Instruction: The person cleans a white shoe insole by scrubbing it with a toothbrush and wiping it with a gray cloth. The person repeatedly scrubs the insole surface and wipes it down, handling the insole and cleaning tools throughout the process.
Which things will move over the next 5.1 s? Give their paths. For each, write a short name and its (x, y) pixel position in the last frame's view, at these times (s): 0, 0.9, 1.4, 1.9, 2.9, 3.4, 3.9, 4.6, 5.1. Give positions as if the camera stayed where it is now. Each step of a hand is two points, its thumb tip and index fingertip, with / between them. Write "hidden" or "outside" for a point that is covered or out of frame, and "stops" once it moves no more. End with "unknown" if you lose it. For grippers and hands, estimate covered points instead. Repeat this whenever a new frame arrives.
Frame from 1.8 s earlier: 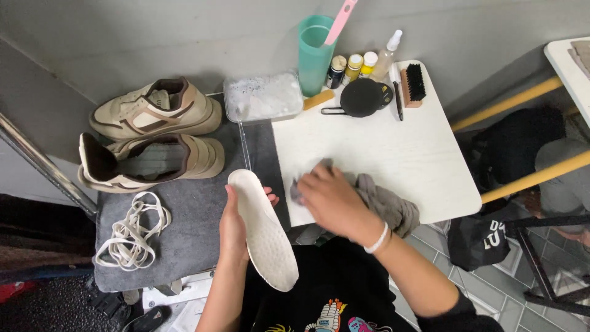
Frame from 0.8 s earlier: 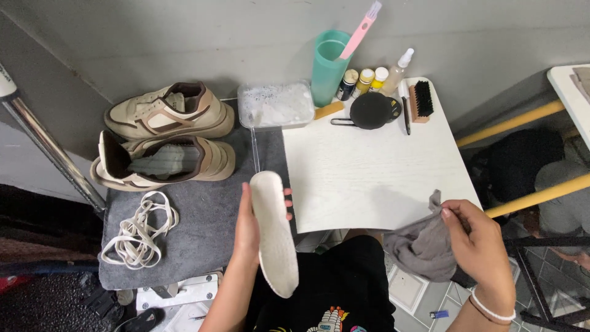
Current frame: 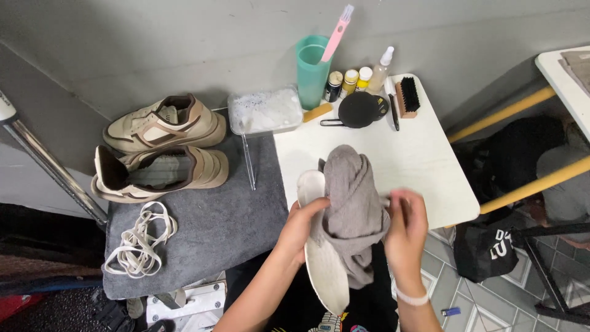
white shoe insole: (321, 245) (326, 240) (332, 246) (317, 172) (307, 202) (316, 200) (311, 206) (314, 206) (307, 172)
gray cloth: (353, 212) (458, 234) (343, 202) (323, 244) (367, 226) (385, 224) (394, 209) (329, 194) (327, 222)
left hand: (329, 201)/(321, 194) (318, 181)/(350, 181) (316, 165)/(345, 163) (282, 130)/(317, 122) (256, 229)/(266, 195) (323, 219)/(277, 182) (335, 239)/(298, 194) (297, 181)/(324, 176) (280, 148)/(305, 142)
right hand: (397, 199)/(390, 194) (480, 239)/(476, 212) (320, 200)/(326, 178) (309, 250)/(312, 214) (352, 203)/(368, 188) (378, 204)/(387, 190) (402, 172)/(414, 160) (320, 200)/(331, 167) (323, 240)/(324, 190)

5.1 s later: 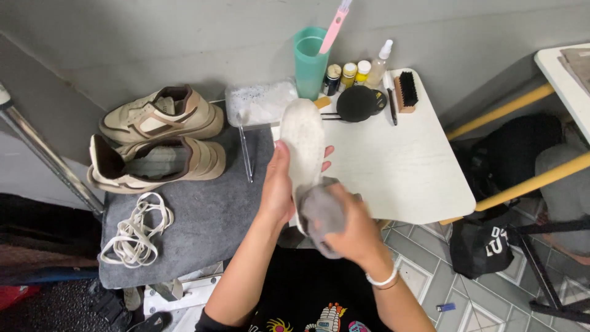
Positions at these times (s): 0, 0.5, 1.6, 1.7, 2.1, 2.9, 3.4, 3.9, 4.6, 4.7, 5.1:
white shoe insole: (305, 164) (315, 189) (294, 167) (296, 168) (295, 172) (296, 175) (303, 180) (311, 201) (316, 198) (322, 188) (317, 183)
gray cloth: (324, 214) (330, 176) (402, 189) (401, 189) (416, 190) stops
left hand: (279, 139)/(304, 135) (301, 159)/(327, 152) (313, 159)/(297, 137) (319, 163)/(299, 138) (317, 166)/(303, 158) (323, 175)/(309, 168) (315, 185)/(309, 186) (281, 178)/(212, 170) (301, 199)/(289, 209) (302, 200)/(295, 208) (299, 196)/(299, 191)
right hand: (321, 232)/(322, 183) (319, 180)/(328, 151) (420, 153)/(475, 145) (428, 158)/(447, 158) (331, 187)/(325, 190) (333, 187)/(328, 189) (333, 179)/(331, 201) (346, 190)/(335, 187) (258, 159)/(261, 151) (254, 154)/(260, 148) (243, 155)/(255, 157)

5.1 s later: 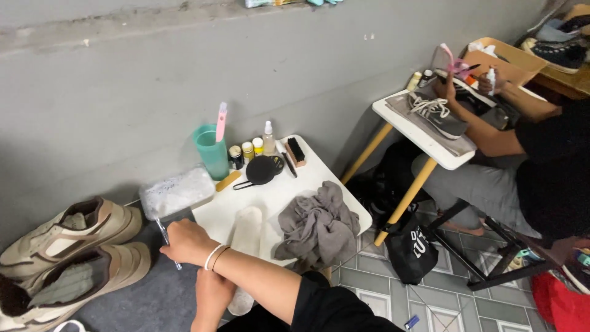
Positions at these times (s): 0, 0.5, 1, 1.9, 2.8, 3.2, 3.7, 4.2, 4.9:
white shoe insole: (244, 251) (224, 272) (212, 258) (228, 262) (235, 248) stops
clear toothbrush: (165, 236) (162, 216) (159, 196) (147, 196) (225, 216) (222, 216) (220, 216) (220, 222) (218, 224)
left hand: (232, 270)/(230, 265) (214, 256)/(206, 251) (212, 256)/(211, 241) (225, 257)/(221, 244) (249, 263)/(229, 256) (250, 264)/(227, 256) (250, 264)/(226, 255) (251, 264)/(211, 247) (252, 265)/(212, 248)
right hand: (163, 253)/(176, 250) (178, 219)/(170, 222) (199, 186)/(190, 190) (189, 191)/(180, 195) (265, 230)/(253, 230) (262, 228)/(251, 230) (258, 227)/(250, 233) (256, 229)/(248, 233) (256, 231)/(245, 236)

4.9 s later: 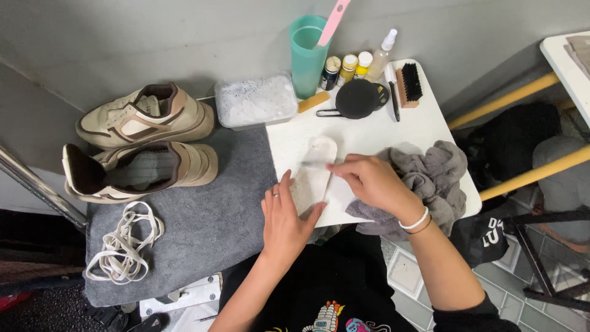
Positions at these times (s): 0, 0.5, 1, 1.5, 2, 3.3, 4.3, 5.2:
clear toothbrush: (324, 166) (331, 161) (335, 155) (331, 158) (323, 168) (327, 167) (337, 173) (328, 172)
right hand: (344, 173)/(328, 172) (351, 169)/(334, 170) (355, 168)/(341, 167) (347, 169)/(334, 169) (340, 174)/(323, 176) (346, 174)/(325, 175) (355, 181)/(338, 182) (344, 179)/(331, 185)

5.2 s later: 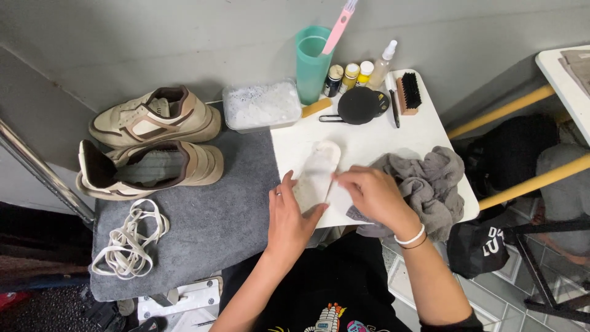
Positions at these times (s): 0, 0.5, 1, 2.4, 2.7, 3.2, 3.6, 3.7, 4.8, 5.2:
clear toothbrush: (330, 175) (334, 164) (326, 172) (331, 168) (336, 158) (336, 161) (337, 162) (328, 180) (323, 180) (320, 184)
left hand: (325, 210)/(290, 173) (325, 209)/(290, 173) (325, 209)/(290, 172) (325, 210)/(293, 173) (326, 210)/(292, 174) (325, 210)/(293, 175) (326, 209)/(291, 174) (326, 209)/(291, 173) (316, 211)/(294, 200) (316, 212)/(294, 200)
right hand: (345, 182)/(332, 187) (348, 173)/(337, 176) (340, 177)/(327, 182) (346, 179)/(333, 179) (350, 168)/(340, 171) (350, 173)/(338, 173) (353, 171)/(341, 175) (343, 185)/(330, 188) (338, 193)/(325, 189) (338, 194)/(325, 192)

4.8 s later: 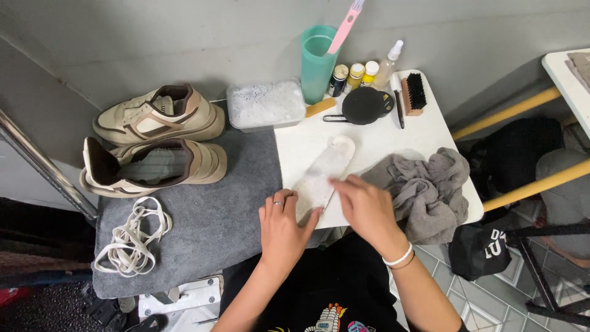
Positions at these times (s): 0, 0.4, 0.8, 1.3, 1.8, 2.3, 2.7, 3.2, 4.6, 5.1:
clear toothbrush: (326, 180) (324, 184) (328, 180) (328, 172) (320, 112) (284, 102) (328, 156) (338, 168) (352, 159) (348, 163)
left hand: (319, 211)/(297, 199) (319, 212)/(297, 200) (320, 209)/(296, 197) (320, 210)/(293, 189) stops
right hand: (341, 193)/(328, 189) (341, 194)/(328, 192) (342, 192)/(331, 189) (342, 186)/(330, 184) (328, 120)/(318, 112) (297, 103)/(291, 108) (340, 167)/(330, 160) (349, 181)/(340, 180) (366, 174)/(357, 169) (362, 175)/(353, 177)

